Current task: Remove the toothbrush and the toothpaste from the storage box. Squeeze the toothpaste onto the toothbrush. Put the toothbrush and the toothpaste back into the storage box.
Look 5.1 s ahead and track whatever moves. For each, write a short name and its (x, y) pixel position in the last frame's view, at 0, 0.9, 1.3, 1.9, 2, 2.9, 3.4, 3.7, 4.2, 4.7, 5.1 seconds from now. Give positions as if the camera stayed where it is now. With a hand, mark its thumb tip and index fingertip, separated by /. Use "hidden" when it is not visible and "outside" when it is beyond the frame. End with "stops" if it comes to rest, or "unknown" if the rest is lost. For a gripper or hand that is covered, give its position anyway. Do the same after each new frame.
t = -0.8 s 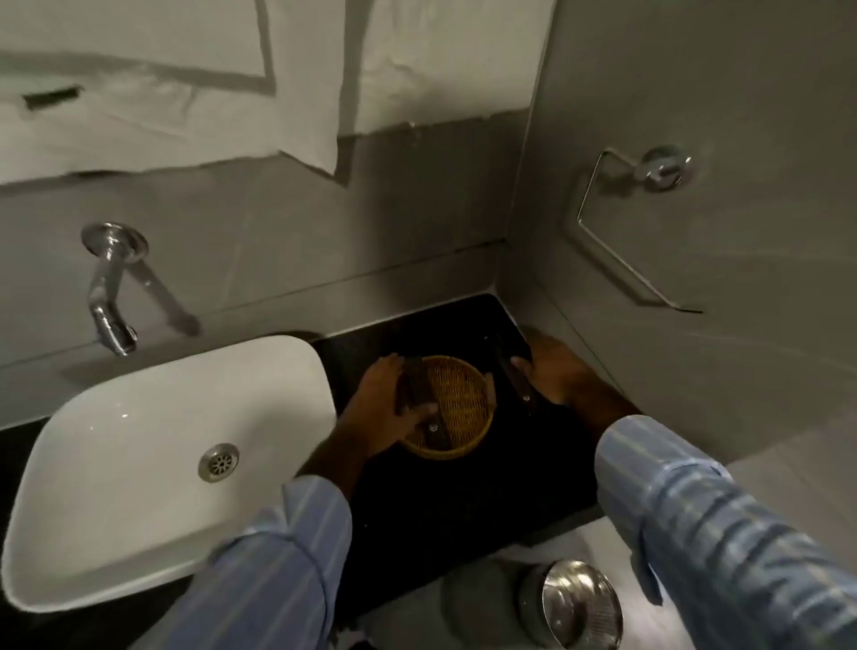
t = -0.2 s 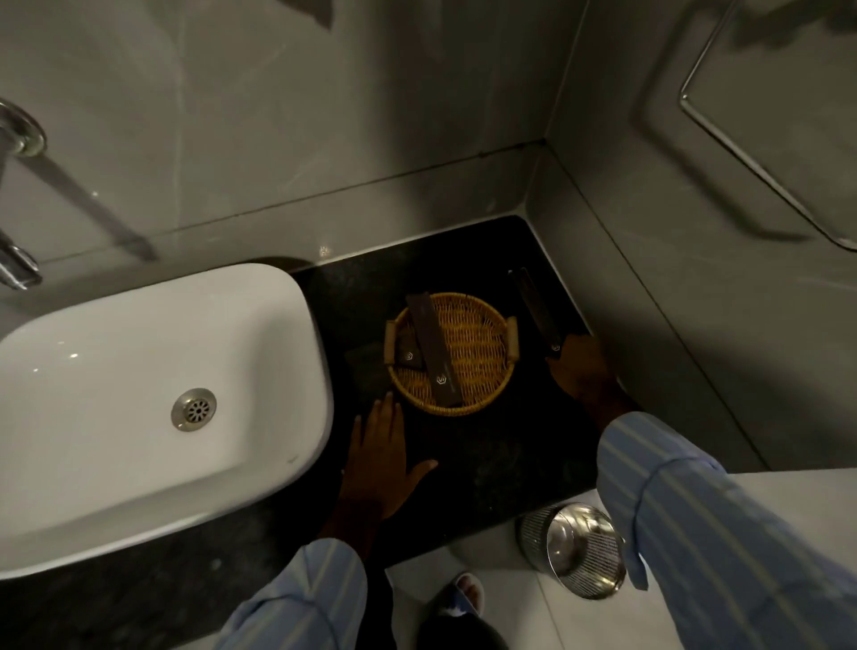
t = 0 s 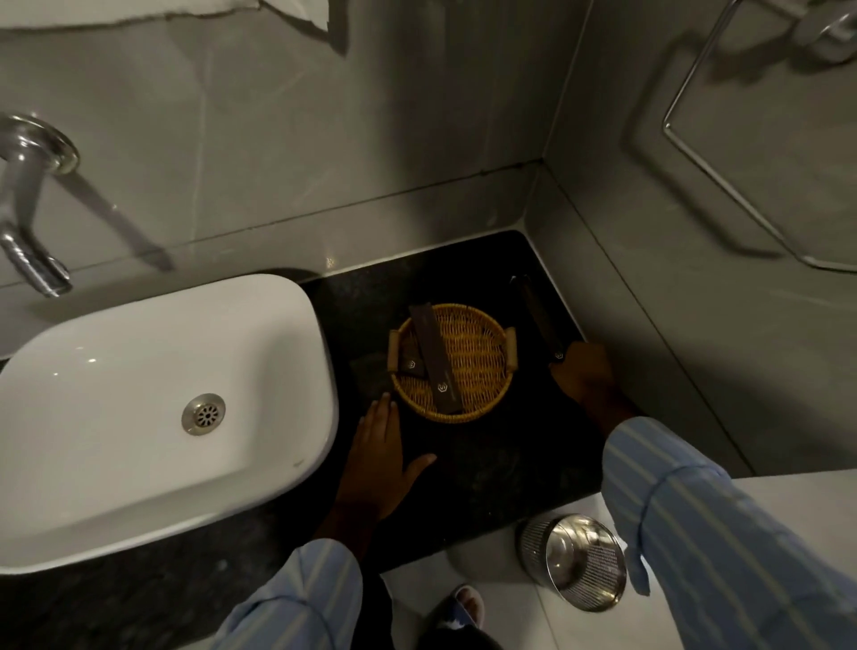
long dark brown cardboard box: (540, 318) (511, 166) (538, 110) (573, 63) (592, 45) outside outside outside (627, 148) (578, 389) (601, 543)
white toothbrush: hidden hidden hidden hidden hidden hidden hidden (599, 3) (551, 212) (562, 413) (597, 514)
small red and blue toothpaste tube: hidden hidden hidden hidden hidden (535, 53) (602, 84) (540, 144) (541, 286) (556, 457) (581, 558)
left hand: (435, 450)/(392, 400) (469, 42)/(471, 58) outside outside outside outside/(554, 18) (610, 37)/(584, 63) (514, 125)/(512, 168) (530, 279)/(533, 281) (552, 462)/(547, 451) (583, 559)/(575, 544)
right hand: (558, 365)/(568, 369) (588, 262)/(614, 229) (683, 206)/(690, 173) outside/(597, 31) outside outside outside unknown

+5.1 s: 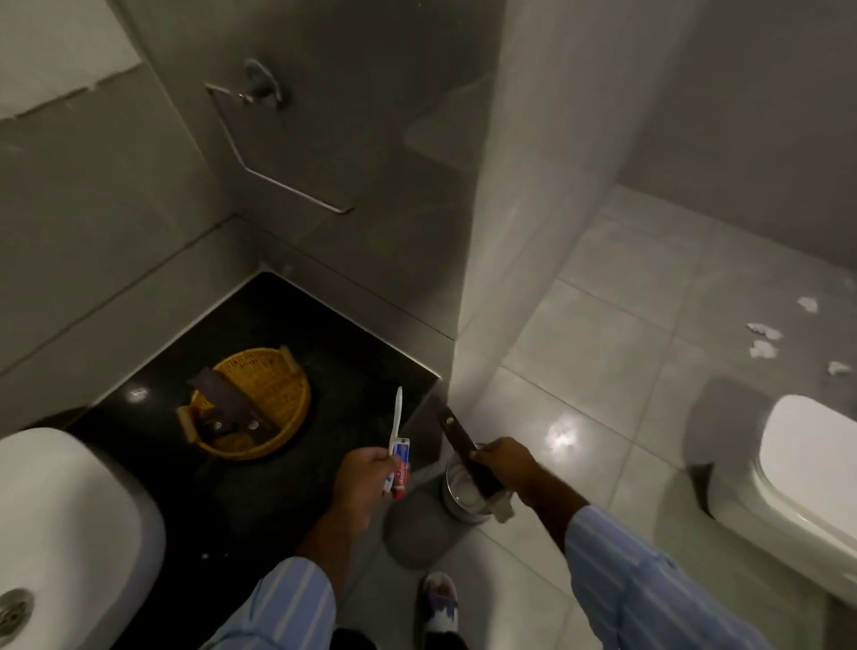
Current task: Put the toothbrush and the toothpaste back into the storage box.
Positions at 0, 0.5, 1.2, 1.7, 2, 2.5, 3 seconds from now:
long dark brown cardboard box: (470, 454) (500, 480) (465, 478) (465, 478) (465, 478) hidden hidden
white toothbrush: (395, 430) (417, 446) (331, 359) (208, 335) (200, 371) (234, 375) (242, 374)
small red and blue toothpaste tube: (400, 466) (418, 484) (358, 392) (302, 336) (281, 326) (266, 364) (272, 374)
left hand: (398, 465)/(396, 461) (414, 479)/(412, 479) (349, 393)/(347, 387) (207, 366)/(202, 365) (184, 356)/(185, 352) (221, 347)/(220, 344) (228, 345)/(227, 337)
right hand: (474, 454)/(478, 470) (510, 472)/(522, 481) (373, 415)/(367, 409) (325, 352)/(325, 342) (293, 317)/(293, 311) (259, 344)/(263, 344) (259, 353)/(264, 356)

